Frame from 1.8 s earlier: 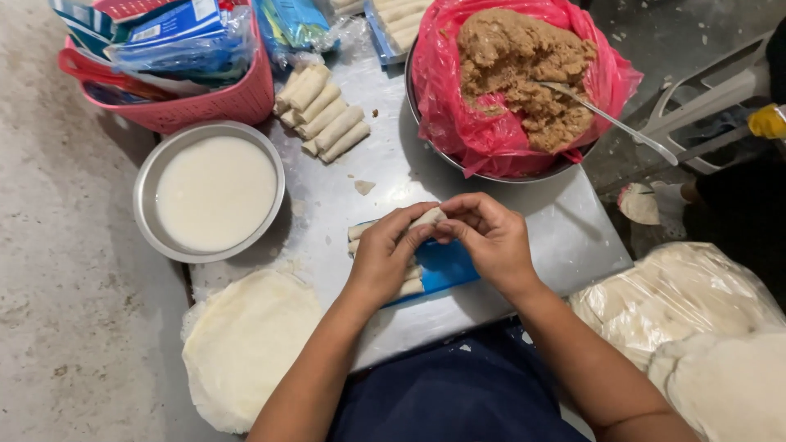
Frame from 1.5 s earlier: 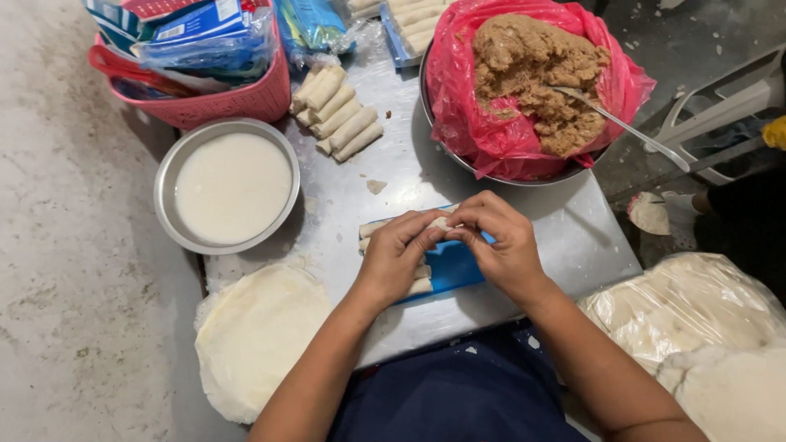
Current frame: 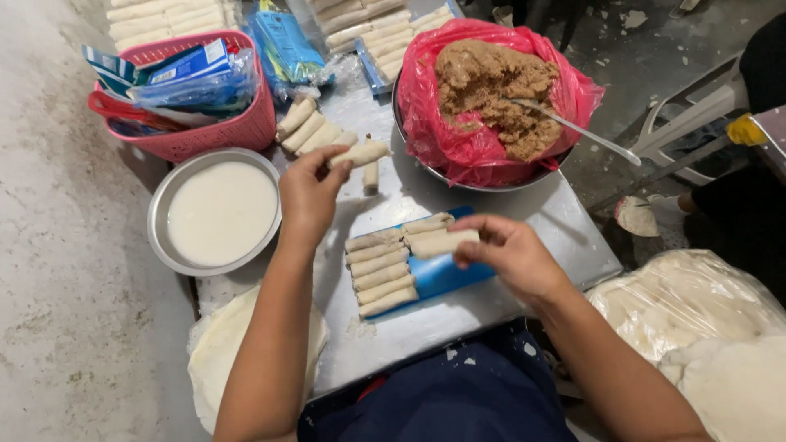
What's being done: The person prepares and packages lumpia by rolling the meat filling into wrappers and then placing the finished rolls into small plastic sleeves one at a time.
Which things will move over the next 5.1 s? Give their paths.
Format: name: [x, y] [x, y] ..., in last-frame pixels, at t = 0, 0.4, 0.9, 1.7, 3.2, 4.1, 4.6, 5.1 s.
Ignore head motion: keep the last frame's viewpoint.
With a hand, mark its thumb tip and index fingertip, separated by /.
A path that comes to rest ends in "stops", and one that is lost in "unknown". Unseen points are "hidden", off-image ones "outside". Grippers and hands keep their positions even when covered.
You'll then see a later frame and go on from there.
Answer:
lumpia roll: [445, 243] [411, 234] [417, 235] [434, 251] [430, 258] stops
lumpia roll: [360, 155] [400, 223] [411, 226] [432, 240] [428, 246] stops
lumpia roll: [371, 174] [371, 174] [371, 174] [371, 174] [461, 248] [425, 227] [459, 254] [438, 278]
lumpia roll: hidden hidden hidden hidden hidden [420, 213] [452, 243] [434, 266]
left hand: [345, 165]/[343, 150] [377, 228]/[383, 211] [411, 244]/[402, 214] [432, 258]/[411, 216] [299, 118]/[295, 111] [417, 239]/[407, 200] [438, 266]/[438, 225] [411, 239]/[408, 213]
right hand: [460, 246]/[454, 223] [425, 228]/[429, 209] [427, 240]/[424, 207] [444, 261]/[443, 211] [471, 252]/[469, 232] [436, 226]/[443, 201] [466, 256]/[460, 228] [450, 283]/[447, 261]

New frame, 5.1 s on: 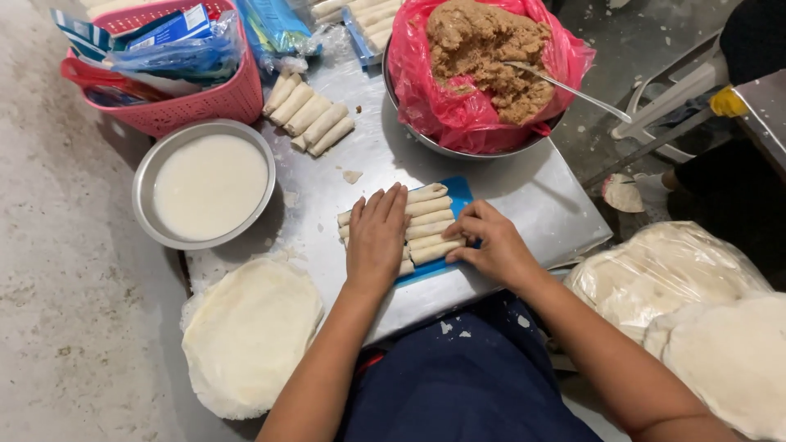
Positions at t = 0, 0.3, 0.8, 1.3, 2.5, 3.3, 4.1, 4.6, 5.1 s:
blue plastic sheet: [418, 233] [418, 233] [418, 233] [418, 233] [450, 252] hidden [511, 215] [506, 219] [483, 234]
printed plastic sleeve: hidden hidden hidden hidden [182, 4] [441, 203] [373, 201] [373, 201] [363, 198]
lumpia roll: [436, 252] [434, 248] [430, 253] hidden [459, 272] hidden hidden hidden hidden
left hand: [409, 213]/[405, 188] [397, 211]/[385, 177] [414, 285]/[390, 220] [199, 47]/[183, 25] [178, 0]/outside [367, 125]/[374, 106] [412, 244]/[412, 240] [417, 241]/[413, 233] [412, 207]/[410, 205]
right hand: [448, 257]/[445, 234] [444, 246]/[441, 223] [399, 235]/[391, 196] [398, 258]/[389, 205] [454, 290]/[428, 211] [519, 266]/[528, 202] [509, 254]/[511, 176] [503, 262]/[502, 191] [480, 275]/[480, 208]

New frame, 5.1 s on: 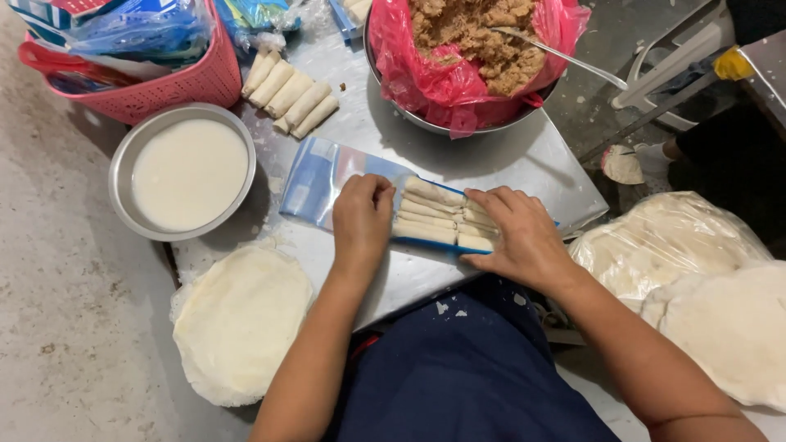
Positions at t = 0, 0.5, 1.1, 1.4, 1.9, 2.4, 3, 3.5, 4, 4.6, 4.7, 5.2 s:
blue plastic sheet: [467, 221] [461, 219] [439, 221] [433, 231] [400, 219] [419, 239] [337, 175] [376, 205] [622, 144] [425, 241] [427, 242] [401, 219]
printed plastic sleeve: [344, 187] [344, 168] [356, 185] [371, 200] [382, 208] [390, 219] [392, 201] [400, 216] [344, 163] outside outside outside
left hand: [395, 194]/[393, 192] [394, 193]/[391, 193] [428, 206]/[425, 217] [431, 213]/[429, 223] [450, 232]/[447, 242] [389, 204]/[395, 191] [405, 186]/[384, 167] [413, 200]/[386, 160] [351, 115]/[346, 112] outside [338, 0]/[335, 13] [308, 109]/[284, 85]
right hand: [468, 261]/[466, 193] [461, 254]/[466, 190] [429, 256]/[442, 182] [451, 273]/[455, 194] [431, 265]/[459, 181] [472, 213]/[462, 174] [391, 154]/[377, 157] [393, 180]/[393, 150] [646, 126]/[650, 106] [491, 233]/[492, 231] [491, 236]/[491, 235] [466, 209]/[468, 178]

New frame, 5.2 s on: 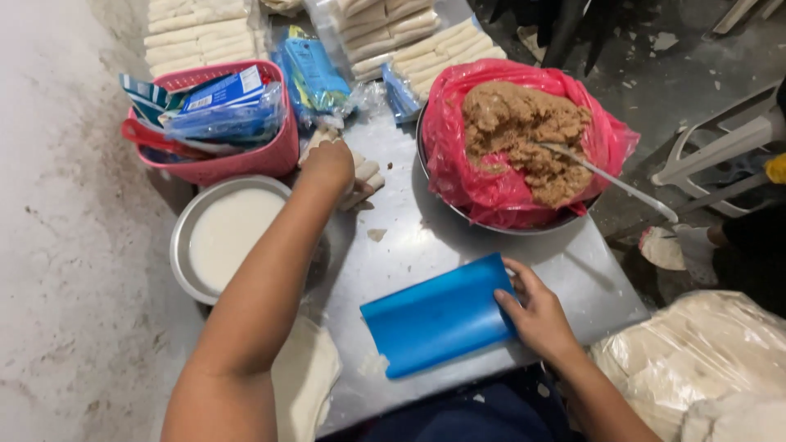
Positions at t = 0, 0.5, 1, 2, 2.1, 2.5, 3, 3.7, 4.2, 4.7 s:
lumpia roll: hidden [356, 151] [432, 278] [416, 283] [411, 291] [397, 309] [399, 301] stops
lumpia roll: hidden hidden hidden [412, 271] [408, 280] [390, 299] [395, 290] stops
lumpia roll: hidden hidden hidden [344, 190] [344, 190] [344, 190] [344, 190] [392, 246] [396, 271] [417, 279]
lumpia roll: hidden hidden hidden [338, 176] [338, 176] [338, 176] [338, 176] [392, 235] [430, 253] [440, 297]
left hand: [356, 174]/[337, 151] [346, 155]/[343, 145] [366, 204]/[354, 191] [407, 286]/[397, 251] [402, 294]/[392, 258] [373, 281]/[380, 275] [365, 235]/[367, 225] [371, 244]/[367, 242] [389, 255]/[387, 232] [404, 282]/[406, 261]
right hand: [498, 291]/[502, 259] [473, 282]/[463, 257] [451, 273]/[449, 256] [428, 286]/[427, 249] [425, 284]/[420, 252] [405, 300]/[402, 280] [422, 297]/[412, 278] [426, 259]/[416, 228] [443, 252]/[435, 237] [456, 287]/[456, 273]

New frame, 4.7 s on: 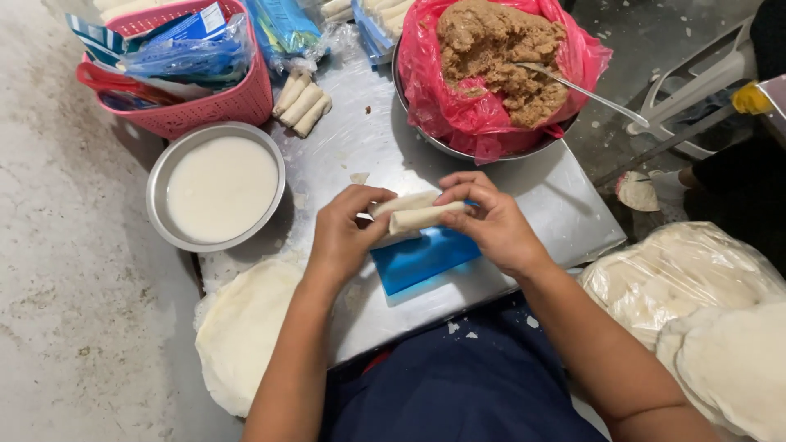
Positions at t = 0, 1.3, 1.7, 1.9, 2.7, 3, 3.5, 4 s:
lumpia roll: [403, 204] [396, 245] [404, 237] [394, 230] stops
lumpia roll: [427, 217] [402, 254] [408, 247] [398, 242] stops
lumpia roll: hidden hidden hidden hidden hidden hidden [409, 202] [449, 204]
left hand: [391, 216]/[392, 195] [407, 240]/[365, 203] [409, 253]/[381, 204] [342, 138]/[329, 111] [324, 95]/[287, 83] [303, 111]/[299, 107] [360, 139]/[346, 121] [333, 157]/[332, 144]
right hand: [443, 216]/[441, 203] [413, 261]/[403, 203] [417, 255]/[404, 204] [413, 254]/[399, 203] [412, 258]/[397, 207] [414, 266]/[399, 202] [427, 204]/[419, 192] [463, 206]/[459, 191]

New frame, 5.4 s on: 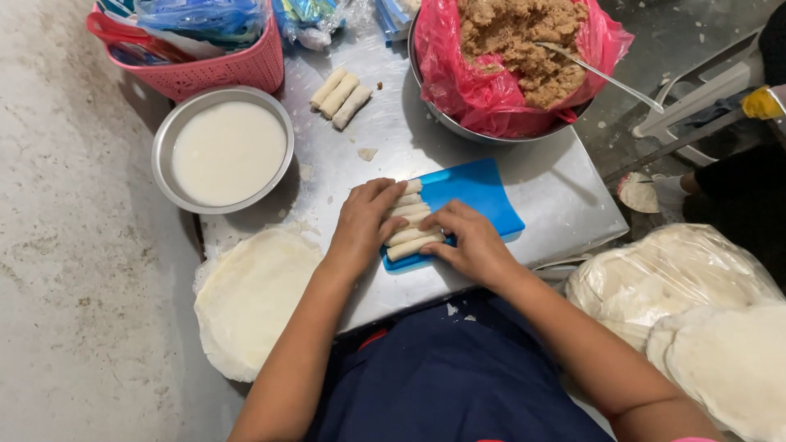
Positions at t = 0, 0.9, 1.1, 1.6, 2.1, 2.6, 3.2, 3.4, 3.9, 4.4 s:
bunch of three lumpia rolls: [341, 98] [341, 98] [351, 98] [366, 115] [417, 187] [426, 184] [433, 183] [437, 193] [446, 183] [440, 174]
left hand: [406, 218]/[404, 183] [356, 169]/[344, 143] [365, 121]/[332, 86] [377, 139]/[354, 111] [417, 191]/[399, 162] [397, 168]/[405, 155] [446, 218]/[421, 153] [433, 219]/[430, 157] [433, 207]/[428, 156] [423, 172]/[424, 149]
right hand: [425, 251]/[422, 228] [397, 232]/[399, 179] [369, 248]/[369, 196] [404, 204]/[406, 177] [453, 189]/[448, 168] [457, 184]/[456, 167] [454, 184]/[457, 157] [445, 211]/[444, 145] [452, 204]/[447, 162] [457, 163]/[438, 172]

